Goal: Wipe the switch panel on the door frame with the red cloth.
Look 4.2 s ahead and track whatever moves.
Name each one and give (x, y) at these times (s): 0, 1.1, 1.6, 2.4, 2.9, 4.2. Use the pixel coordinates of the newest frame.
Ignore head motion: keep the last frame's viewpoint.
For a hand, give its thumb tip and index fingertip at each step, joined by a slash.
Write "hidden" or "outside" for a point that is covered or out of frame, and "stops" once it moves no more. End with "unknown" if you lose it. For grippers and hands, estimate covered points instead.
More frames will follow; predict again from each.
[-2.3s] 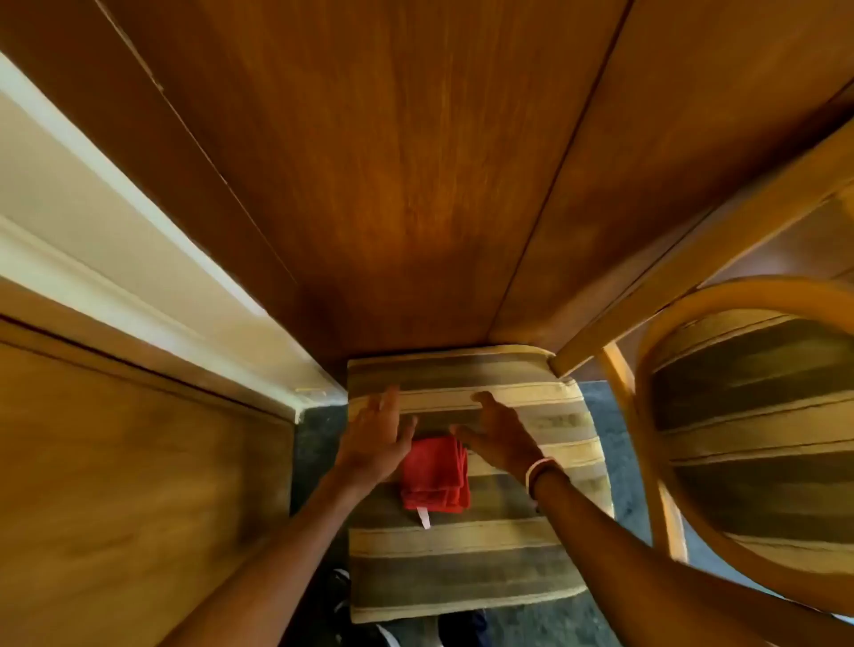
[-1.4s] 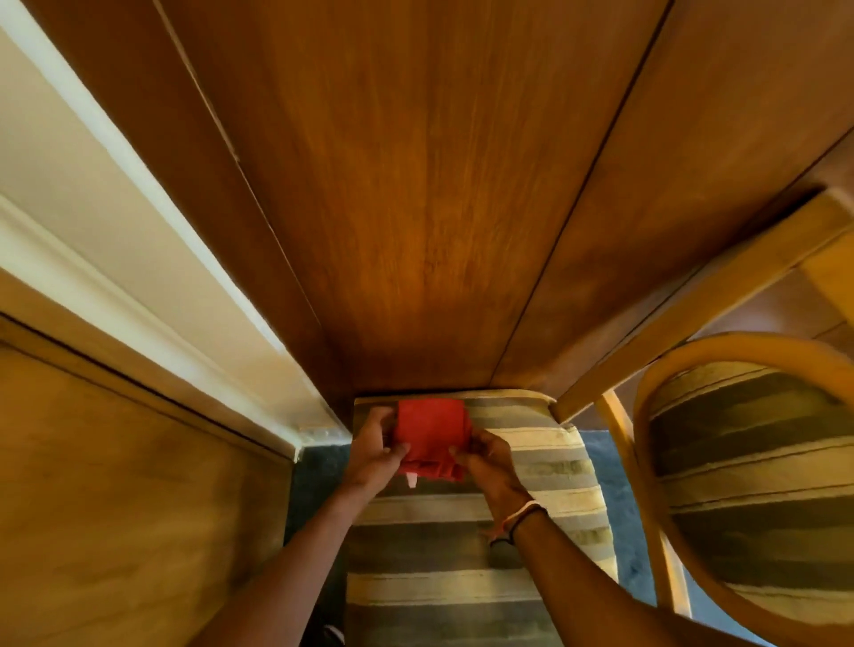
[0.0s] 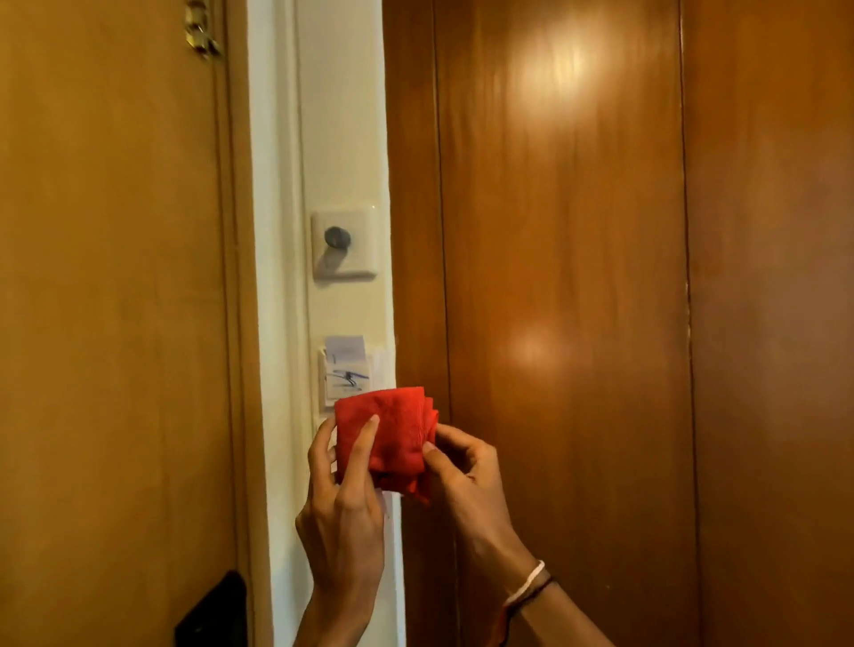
red cloth: (387, 438) (352, 414) (346, 399) (355, 404) (361, 404) (349, 400)
left hand: (382, 467)/(367, 416) (379, 437)/(356, 392) (371, 420)/(349, 384) (373, 423)/(355, 386) (376, 424)/(358, 387) (360, 413)/(344, 377)
right hand: (423, 443)/(415, 425) (430, 379)/(442, 345) (432, 378)/(444, 345) (432, 377)/(443, 346) (432, 378)/(442, 341) (426, 381)/(442, 332)

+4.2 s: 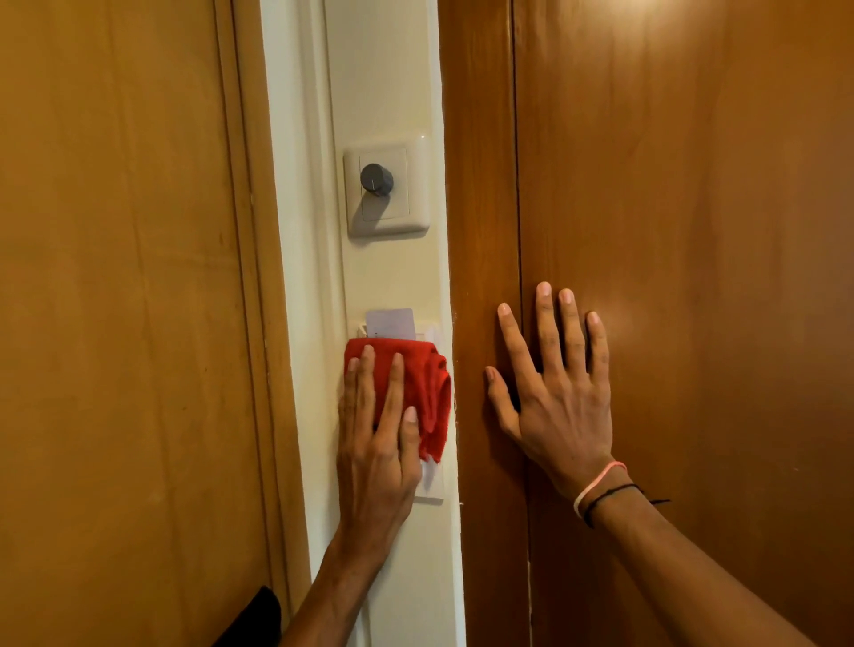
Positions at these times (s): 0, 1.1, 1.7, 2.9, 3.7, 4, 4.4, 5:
red cloth: (399, 394) (396, 415) (396, 432) (386, 413) (393, 425) (392, 419) (394, 405) (391, 420)
left hand: (412, 408)/(391, 362) (395, 413)/(377, 364) (391, 431)/(370, 403) (386, 414)/(363, 375) (377, 409)/(362, 378) (378, 394)/(364, 367) (376, 373)/(362, 349) (372, 387)/(361, 362)

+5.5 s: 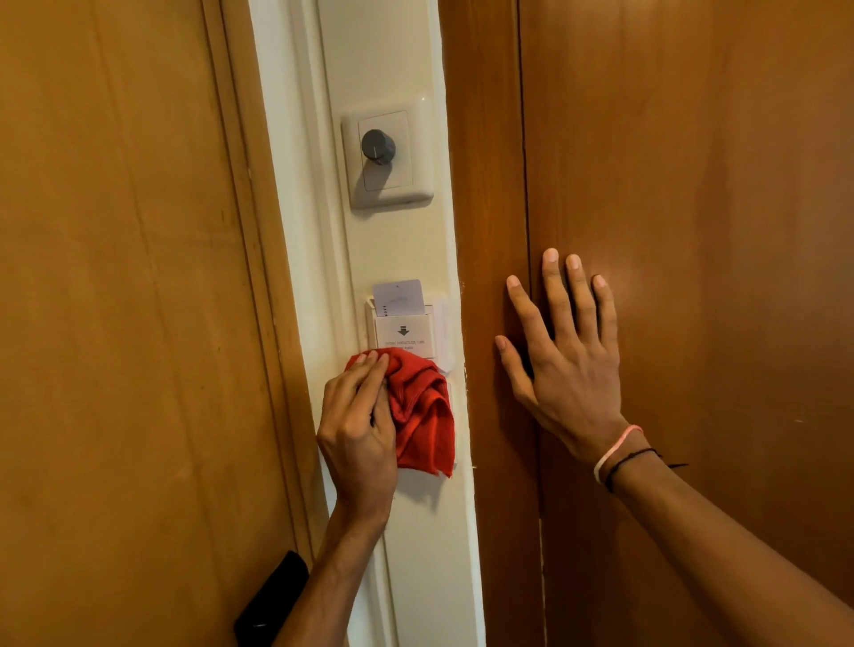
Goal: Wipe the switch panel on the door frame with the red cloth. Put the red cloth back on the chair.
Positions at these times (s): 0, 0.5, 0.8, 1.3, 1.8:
red cloth: (411, 407) (516, 442) (605, 431) outside outside
left hand: (394, 383)/(379, 359) (499, 401)/(479, 365) (568, 383)/(569, 369) (677, 622)/(655, 603) outside
right hand: (504, 332)/(522, 276) (510, 378)/(500, 378) (619, 369)/(606, 366) (699, 584)/(705, 601) outside

